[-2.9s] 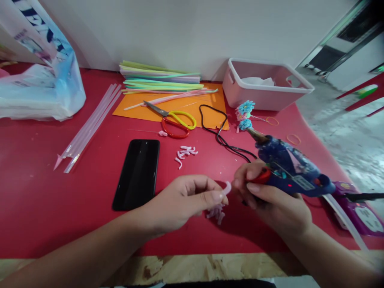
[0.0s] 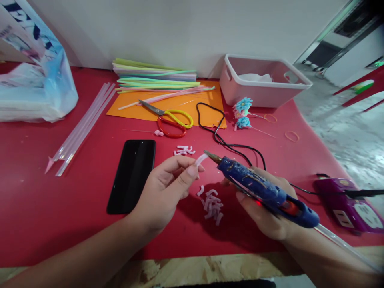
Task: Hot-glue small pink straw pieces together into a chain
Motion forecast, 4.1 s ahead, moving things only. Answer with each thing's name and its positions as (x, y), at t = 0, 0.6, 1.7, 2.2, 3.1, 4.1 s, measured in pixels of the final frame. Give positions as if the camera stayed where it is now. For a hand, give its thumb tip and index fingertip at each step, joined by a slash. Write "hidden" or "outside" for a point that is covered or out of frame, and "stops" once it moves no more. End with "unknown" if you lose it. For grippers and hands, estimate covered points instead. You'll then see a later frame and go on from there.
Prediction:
blue hot glue gun: (262, 190) (255, 194) (252, 193) (252, 192) (256, 198) (257, 200)
small pink straw piece: (200, 160) (198, 159) (197, 161) (193, 156) (201, 163) (202, 162)
left hand: (198, 165)/(198, 173) (193, 164)/(196, 174) (191, 165)/(194, 174) (187, 161)/(192, 171) (199, 168)/(199, 176) (200, 168)/(201, 173)

